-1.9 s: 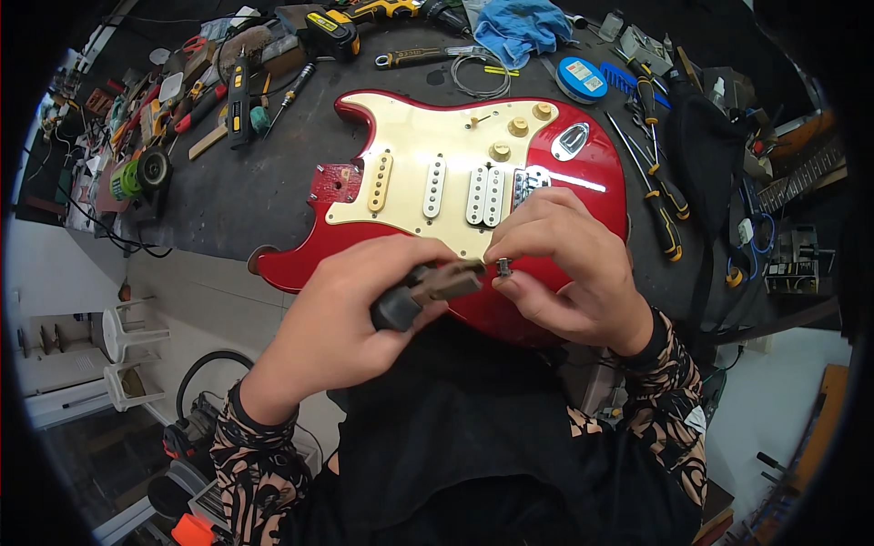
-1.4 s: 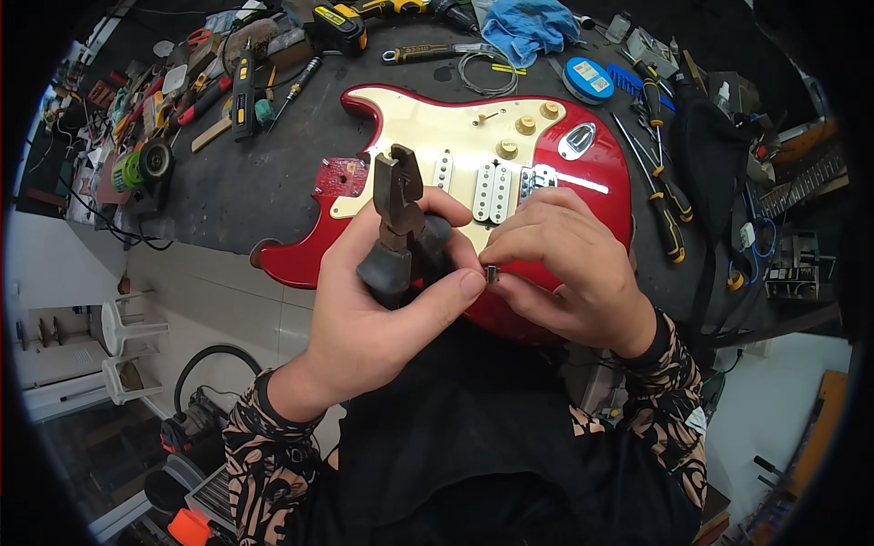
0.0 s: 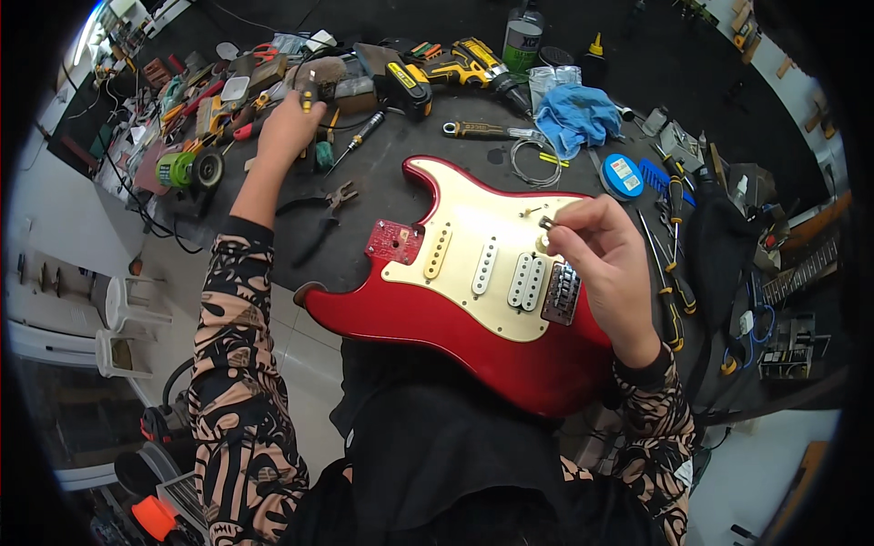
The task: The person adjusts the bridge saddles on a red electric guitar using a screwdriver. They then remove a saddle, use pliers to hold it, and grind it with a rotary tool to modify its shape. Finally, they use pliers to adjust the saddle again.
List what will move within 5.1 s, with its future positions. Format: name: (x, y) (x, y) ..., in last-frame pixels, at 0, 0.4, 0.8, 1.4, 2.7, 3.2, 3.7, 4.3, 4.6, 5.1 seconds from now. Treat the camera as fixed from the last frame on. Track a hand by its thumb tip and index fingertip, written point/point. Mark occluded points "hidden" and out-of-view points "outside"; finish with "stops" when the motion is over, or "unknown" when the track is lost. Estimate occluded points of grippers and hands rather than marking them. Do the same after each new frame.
small metal bridge saddle: (546, 224) (432, 197) (337, 203) (314, 188) (315, 203) stops
gray and yellow rotary tool: (309, 93) (247, 180) (242, 281) (227, 292) (278, 306) (282, 307) stops
left hand: (324, 104)/(298, 98) (238, 156)/(242, 144) (224, 268)/(229, 233) (202, 278)/(203, 243) (316, 268)/(277, 245) stops
right hand: (556, 235)/(562, 224) (440, 201)/(450, 194) (342, 201)/(352, 192) (319, 189)/(321, 183) (323, 205)/(332, 202) (323, 204)/(331, 203) (324, 204)/(331, 203) (324, 205)/(329, 204) (321, 203)/(327, 205) (316, 202)/(319, 207)

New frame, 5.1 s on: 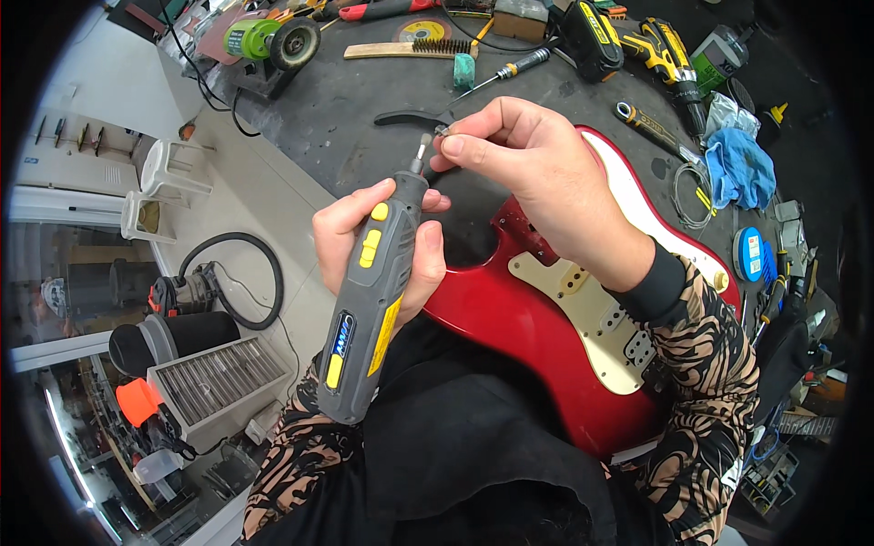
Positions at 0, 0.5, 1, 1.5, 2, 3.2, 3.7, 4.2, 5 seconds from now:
gray and yellow rotary tool: (373, 289) (378, 293) (377, 293) (378, 293) (379, 294) (407, 293) (405, 294) (407, 294) (366, 297)
left hand: (432, 226)/(379, 184) (433, 227)/(383, 183) (440, 224)/(387, 186) (429, 226)/(383, 185) (438, 225)/(382, 187) (463, 220)/(407, 188) (464, 219)/(407, 189) (463, 219)/(411, 188) (424, 236)/(366, 192)

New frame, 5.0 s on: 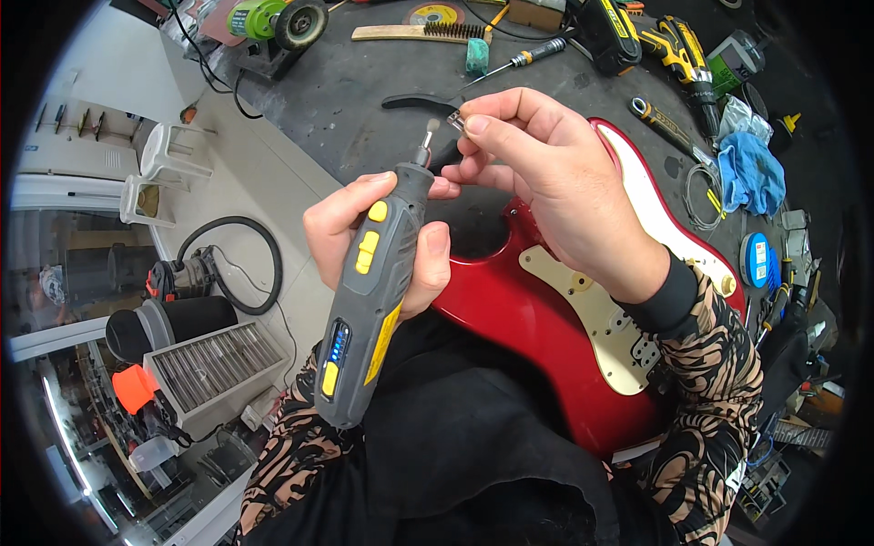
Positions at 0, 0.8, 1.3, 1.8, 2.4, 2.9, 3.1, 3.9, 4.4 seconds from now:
left hand: (434, 225)/(374, 176) (437, 222)/(380, 171) (432, 221)/(380, 170) (428, 223)/(372, 168) (430, 229)/(369, 180) (449, 227)/(391, 185) stops
right hand: (477, 116)/(460, 117) (474, 128)/(463, 131) (474, 128)/(463, 130) (473, 127)/(460, 116) (476, 131)/(474, 129) (478, 147)/(484, 138) (475, 151)/(490, 136) (475, 150)/(483, 143) (469, 144)/(473, 144)

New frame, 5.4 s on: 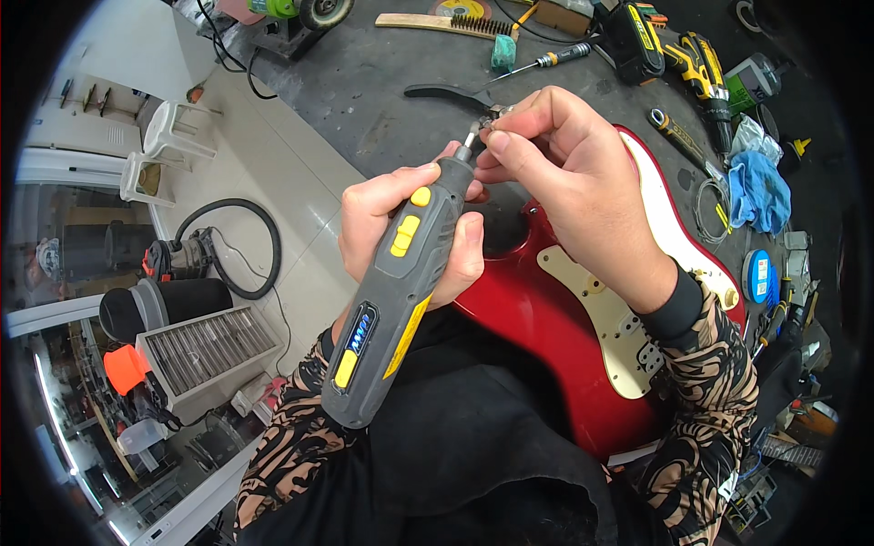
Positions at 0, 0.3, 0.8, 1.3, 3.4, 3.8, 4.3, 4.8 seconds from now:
gray and yellow rotary tool: (397, 281) (401, 281) (406, 283) (415, 285) (384, 281) stops
right hand: (500, 138)/(500, 138) (503, 130)/(501, 134) (510, 126)/(500, 135) (506, 131)/(499, 137) (508, 131)/(507, 127) (512, 118)/(502, 120) (506, 129)/(499, 126) (504, 137)/(505, 126)

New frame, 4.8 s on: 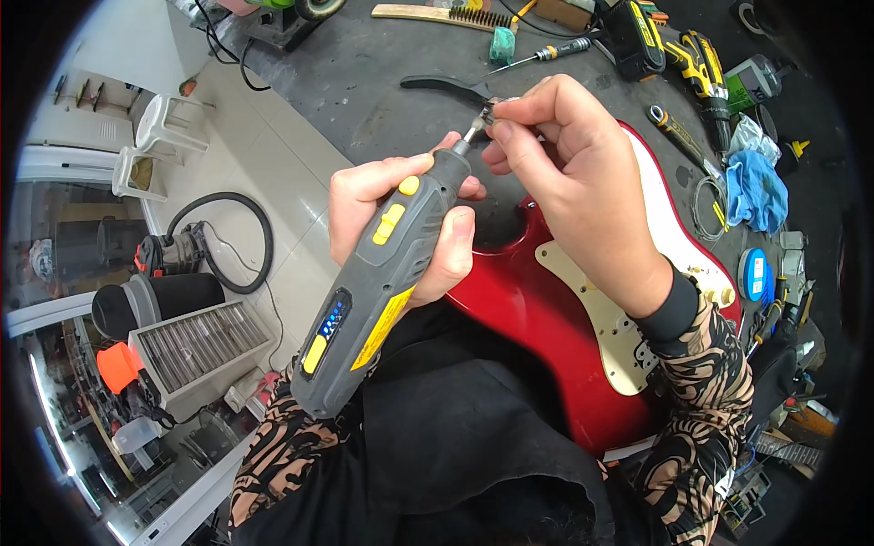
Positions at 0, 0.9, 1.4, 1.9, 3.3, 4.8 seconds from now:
right hand: (503, 130)/(505, 118) (513, 140)/(525, 132) (502, 125)/(501, 117) (506, 142)/(510, 131) (510, 148)/(523, 139) (503, 132)/(504, 112)

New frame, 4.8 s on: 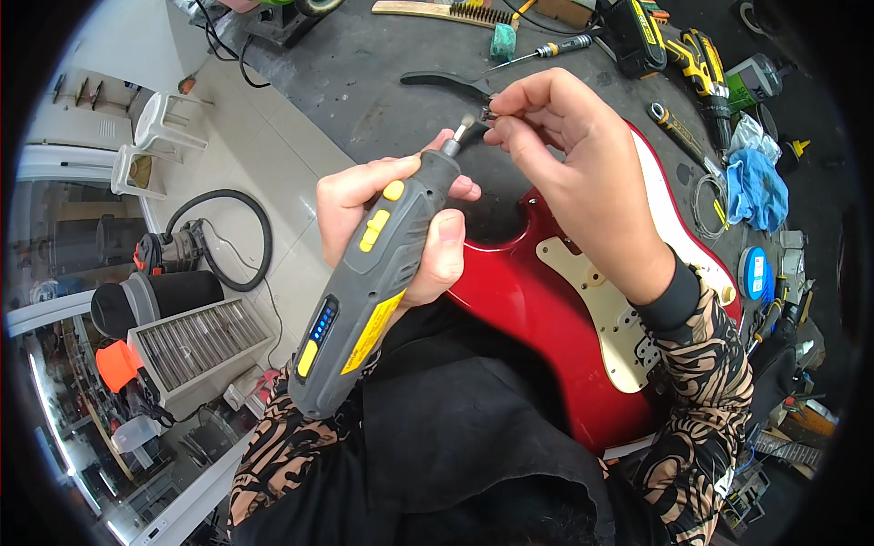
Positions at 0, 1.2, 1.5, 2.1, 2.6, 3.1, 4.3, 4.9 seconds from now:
gray and yellow rotary tool: (373, 274) (370, 262) (368, 260) (367, 262) (361, 258) (362, 255) (369, 274) (369, 273)
left hand: (456, 208)/(403, 156) (450, 197)/(407, 159) (449, 196)/(408, 156) (447, 193)/(405, 157) (442, 189)/(403, 155) (445, 188)/(403, 154) (449, 206)/(387, 158) (445, 204)/(382, 157)
right hand: (505, 128)/(506, 108) (509, 118)/(497, 102) (510, 123)/(506, 105) (520, 129)/(510, 116) (516, 138)/(517, 130) (516, 141)/(500, 129) (505, 120)/(486, 109) (512, 128)/(500, 119)

